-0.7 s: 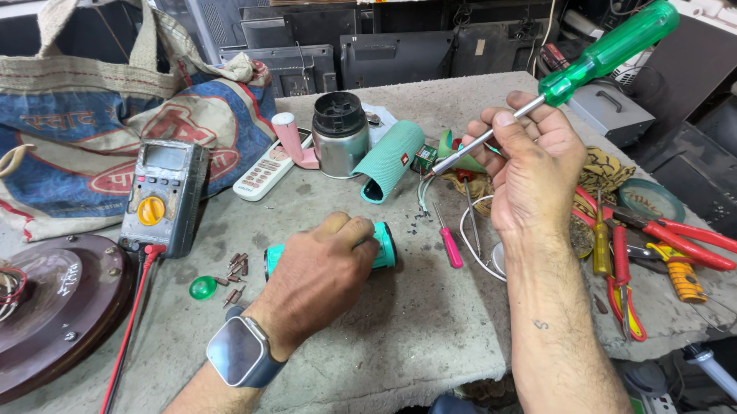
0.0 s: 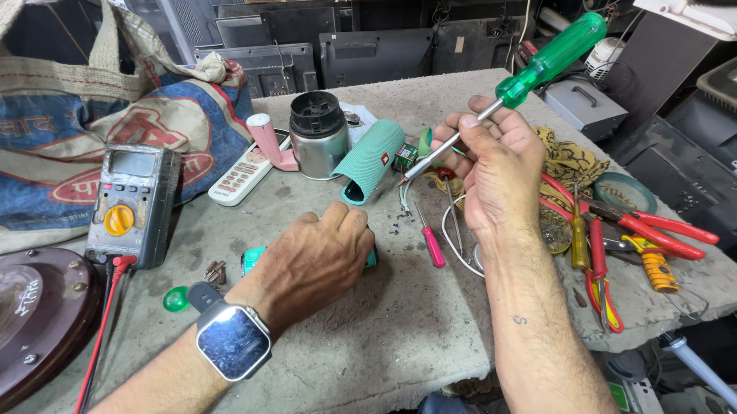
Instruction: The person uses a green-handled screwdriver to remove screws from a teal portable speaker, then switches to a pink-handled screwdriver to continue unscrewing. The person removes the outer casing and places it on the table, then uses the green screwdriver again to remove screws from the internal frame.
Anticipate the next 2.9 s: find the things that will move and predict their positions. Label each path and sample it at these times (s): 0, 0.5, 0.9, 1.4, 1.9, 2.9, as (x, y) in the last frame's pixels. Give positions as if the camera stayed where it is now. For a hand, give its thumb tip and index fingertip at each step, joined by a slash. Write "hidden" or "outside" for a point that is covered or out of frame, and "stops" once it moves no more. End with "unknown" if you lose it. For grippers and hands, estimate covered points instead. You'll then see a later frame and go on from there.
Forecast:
green-handled screwdriver: (514, 91) (528, 90) (535, 91) (402, 128) (353, 184) (341, 188)
teal speaker body with black strips: (309, 255) (341, 268) (332, 257) (319, 250) (329, 247) (334, 251)
left hand: (352, 253)/(338, 249) (381, 221)/(369, 214) (363, 196)/(354, 192) (282, 255)/(289, 239) (306, 254)/(303, 251) (308, 257)/(302, 254)
right hand: (470, 116)/(472, 103) (484, 114)/(486, 100) (491, 113)/(494, 100) (382, 180)/(389, 160) (356, 240)/(357, 217) (349, 244)/(355, 219)

